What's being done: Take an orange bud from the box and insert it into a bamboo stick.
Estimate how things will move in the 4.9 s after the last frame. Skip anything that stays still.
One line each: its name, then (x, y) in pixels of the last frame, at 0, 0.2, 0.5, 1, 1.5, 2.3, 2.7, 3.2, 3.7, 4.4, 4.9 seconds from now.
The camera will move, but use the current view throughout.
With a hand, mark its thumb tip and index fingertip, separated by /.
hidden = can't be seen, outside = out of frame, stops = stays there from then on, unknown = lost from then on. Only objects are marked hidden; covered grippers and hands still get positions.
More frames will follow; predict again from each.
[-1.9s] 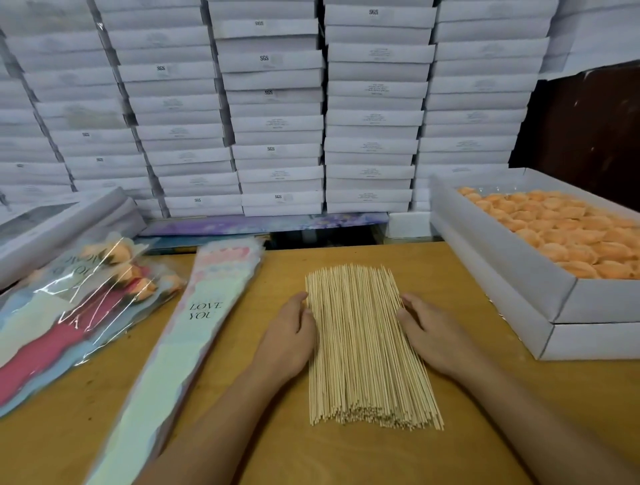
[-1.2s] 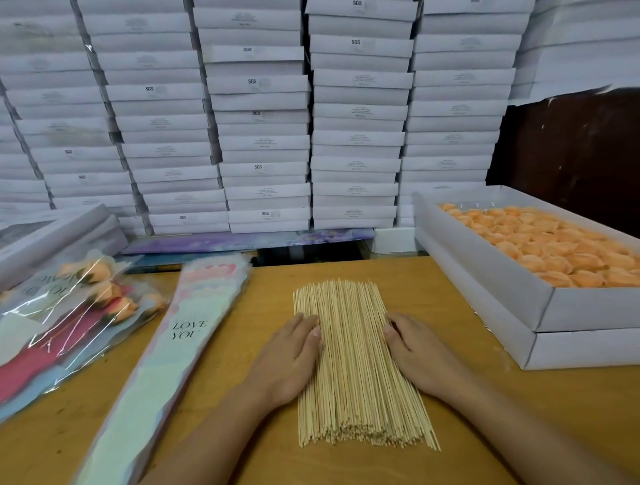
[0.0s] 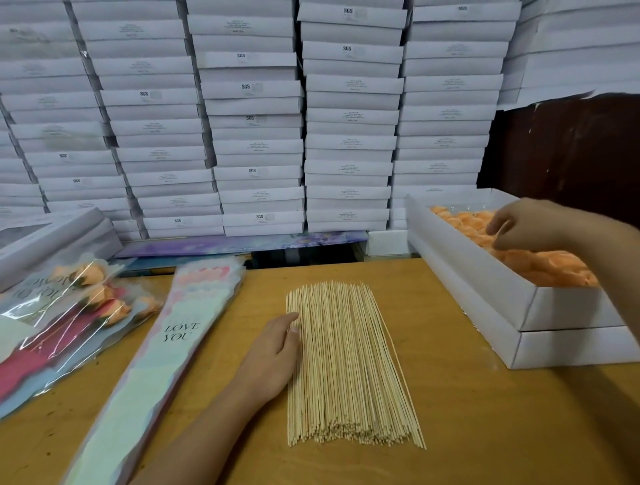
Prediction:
orange rose bud: hidden hidden hidden (463, 217) (309, 323) (285, 312) (285, 313) (282, 312) (266, 305) (259, 301) (262, 301)
bamboo stick: (397, 360) (397, 360) (397, 360) (397, 360) (397, 360) (397, 360) (411, 366) (431, 371) (394, 345) (381, 358) (383, 357)
left hand: (295, 325)/(297, 310) (295, 324)/(297, 309) (294, 325)/(297, 310) (296, 326)/(295, 307) (324, 346)/(324, 322) (295, 319)/(301, 316) (296, 320)/(302, 317) (292, 318)/(298, 317) (275, 306)/(285, 305) stops
right hand: (495, 246)/(486, 239) (480, 259)/(474, 253) (487, 255)/(490, 258) (460, 212)/(458, 211) (304, 331)/(295, 324) (403, 338)/(410, 346) (393, 343)/(405, 347) (411, 354)/(416, 352) (382, 338)/(372, 335) (376, 354)/(370, 371) (380, 354)/(375, 369)

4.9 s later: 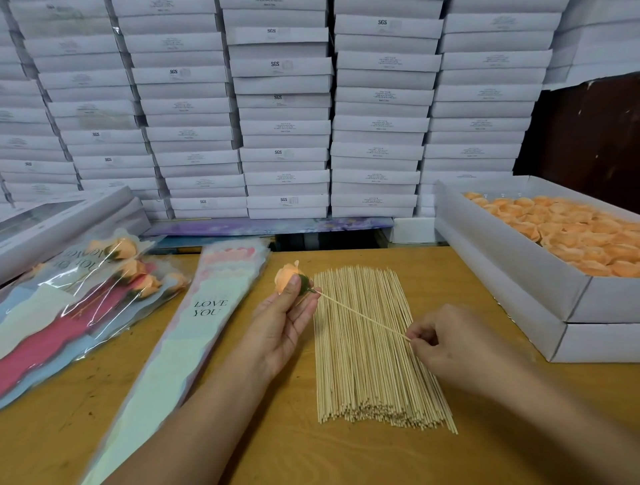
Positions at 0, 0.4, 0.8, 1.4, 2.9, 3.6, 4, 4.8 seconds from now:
orange rose bud: (291, 280) (291, 281) (291, 280) (290, 279) (284, 279) (284, 278) (285, 278) (358, 222)
bamboo stick: (416, 342) (417, 343) (418, 342) (417, 338) (420, 324) (421, 329) (419, 333) (399, 341)
left hand: (301, 282)/(312, 283) (301, 282)/(312, 283) (300, 283)/(312, 284) (302, 283)/(311, 282) (296, 280)/(302, 279) (296, 279)/(302, 279) (297, 280)/(305, 281) (288, 281)/(288, 275)
right hand: (413, 339)/(406, 353) (414, 338)/(410, 353) (415, 338)/(409, 354) (403, 332)/(394, 334) (410, 319)/(409, 326) (422, 335)/(408, 333) (405, 326)/(405, 334) (394, 354)/(385, 339)

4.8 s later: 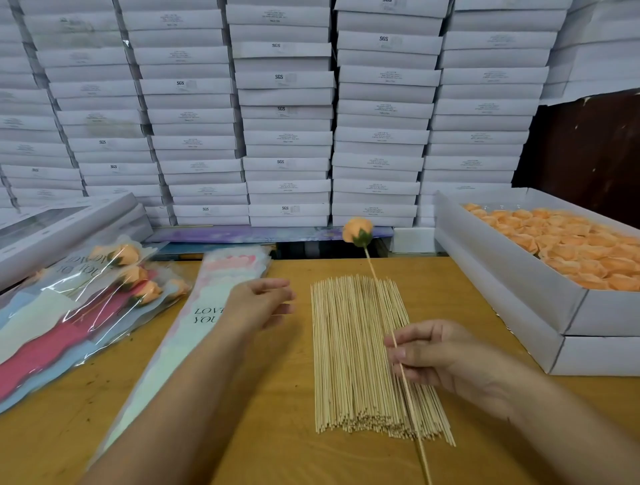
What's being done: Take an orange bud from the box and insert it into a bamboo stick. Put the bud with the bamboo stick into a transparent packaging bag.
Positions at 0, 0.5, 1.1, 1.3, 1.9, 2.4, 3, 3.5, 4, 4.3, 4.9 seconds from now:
orange rose bud: (358, 232) (405, 194) (406, 191) (407, 190) (406, 186) (407, 193) (358, 206) (371, 201) (394, 184) (413, 123) (375, 135)
bamboo stick: (397, 351) (408, 331) (410, 328) (410, 327) (406, 331) (432, 324) (407, 340) (400, 342) (415, 318) (406, 231) (363, 249)
transparent LOVE YOU bag with pale insert: (173, 360) (185, 357) (168, 362) (167, 359) (322, 389) (363, 399) (357, 432) (353, 437) (338, 438) (337, 446) (333, 444)
left hand: (289, 290)/(289, 283) (218, 316)/(184, 310) (193, 326)/(164, 305) (196, 307)/(178, 288) (353, 336)/(343, 325) (365, 409)/(369, 411) (363, 328)/(370, 339) (361, 349)/(362, 343) (368, 359)/(361, 339) (374, 370)/(370, 353) (364, 358)/(361, 346)
right hand: (393, 364)/(383, 349) (402, 336)/(394, 316) (403, 332)/(397, 314) (403, 331)/(396, 314) (401, 334)/(391, 316) (422, 318)/(411, 306) (401, 345)/(388, 329) (394, 343)/(384, 329) (408, 313)/(397, 298) (398, 231)/(397, 220) (357, 251)/(356, 240)

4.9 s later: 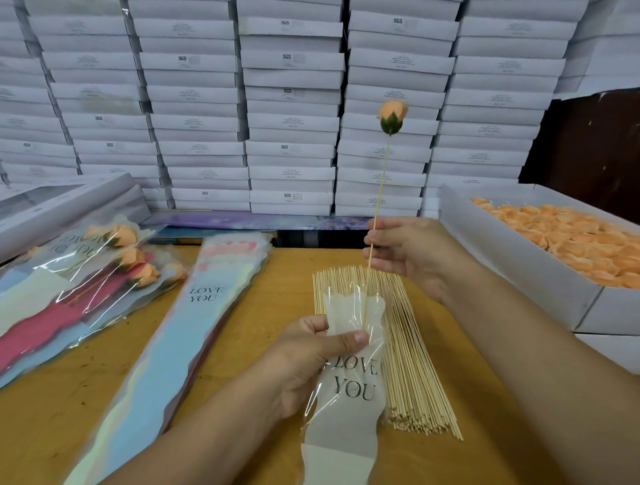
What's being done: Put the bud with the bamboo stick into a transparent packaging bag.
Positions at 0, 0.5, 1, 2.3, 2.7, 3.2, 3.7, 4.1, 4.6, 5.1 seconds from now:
orange rose bud: (392, 117) (387, 148) (402, 165) (374, 231) (378, 241) (382, 244) (371, 271) (363, 294) (356, 307) (356, 316)
bamboo stick: (373, 238) (370, 272) (379, 285) (367, 365) (371, 374) (370, 374) (360, 395) (353, 413) (356, 420) (355, 423)
transparent LOVE YOU bag with pale insert: (342, 435) (348, 434) (351, 439) (353, 439) (355, 439) (353, 439) (346, 436) (342, 432) stops
left hand: (371, 349)/(368, 337) (374, 347)/(373, 332) (378, 355)/(375, 339) (377, 354)/(374, 339) (384, 357)/(381, 342) (380, 359)/(378, 348) (374, 355)/(353, 332) (364, 341)/(355, 343) (361, 326)/(364, 327) (360, 327)/(361, 324)
right hand: (367, 240)/(366, 228) (362, 261)/(361, 254) (382, 230)/(380, 231) (363, 271)/(361, 276) (370, 266)/(372, 268) (392, 219)/(383, 208) (381, 245)/(359, 253) (373, 254)/(351, 272) (358, 285)/(342, 277) (358, 278)/(347, 267)

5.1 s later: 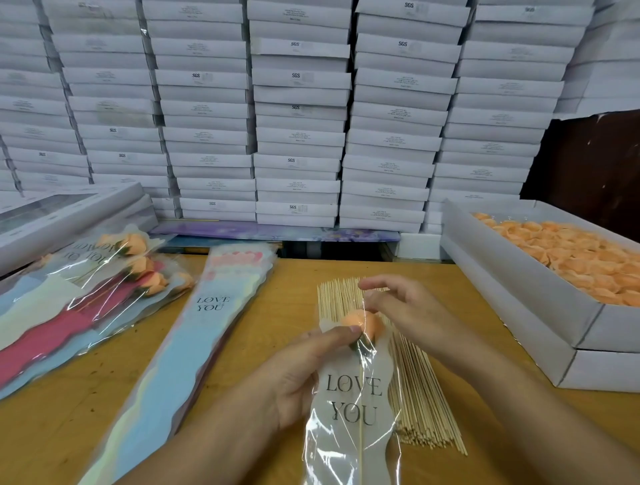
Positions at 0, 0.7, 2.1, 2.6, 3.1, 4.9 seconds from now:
orange rose bud: (362, 328) (362, 341) (357, 296) (357, 294) (361, 288) (192, 229)
bamboo stick: (361, 435) (351, 441) (365, 402) (368, 394) (372, 367) hidden
transparent LOVE YOU bag with pale insert: (352, 442) (343, 443) (360, 407) (369, 402) (379, 395) (95, 305)
left hand: (366, 339)/(367, 336) (362, 337)/(362, 331) (377, 360)/(360, 333) (381, 387)/(390, 355) (386, 389)/(388, 358) (130, 283)/(125, 267)
right hand: (365, 291)/(353, 280) (359, 308)/(357, 280) (361, 366)/(360, 378) (368, 358)/(374, 359) (378, 347)/(379, 352) (408, 329)/(394, 321)

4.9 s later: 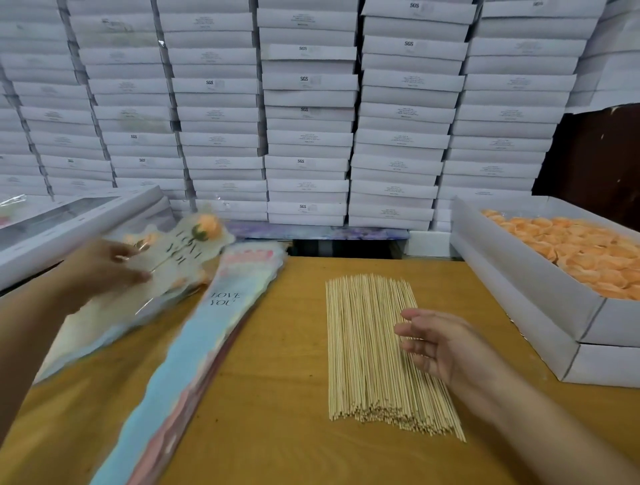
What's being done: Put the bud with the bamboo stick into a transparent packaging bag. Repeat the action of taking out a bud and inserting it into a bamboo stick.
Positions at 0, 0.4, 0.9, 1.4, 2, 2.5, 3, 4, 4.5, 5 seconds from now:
orange rose bud: (206, 228) (173, 266) (155, 265) (131, 264) stops
transparent LOVE YOU bag with pale insert: (122, 292) (98, 322) (88, 318) (72, 312) stops
orange rose bud: hidden hidden hidden hidden hidden hidden hidden (420, 298) (362, 340) (358, 323)
left hand: (150, 279)/(146, 264) (126, 317)/(105, 306) unknown
right hand: (410, 322)/(397, 315) (405, 327)/(395, 317) (403, 330)/(395, 318) (406, 327)/(397, 315) (425, 321)/(420, 310) (500, 257)/(489, 238) (567, 276)/(567, 288) (415, 285)/(409, 288) (359, 333)/(351, 326) (396, 306)/(387, 285)

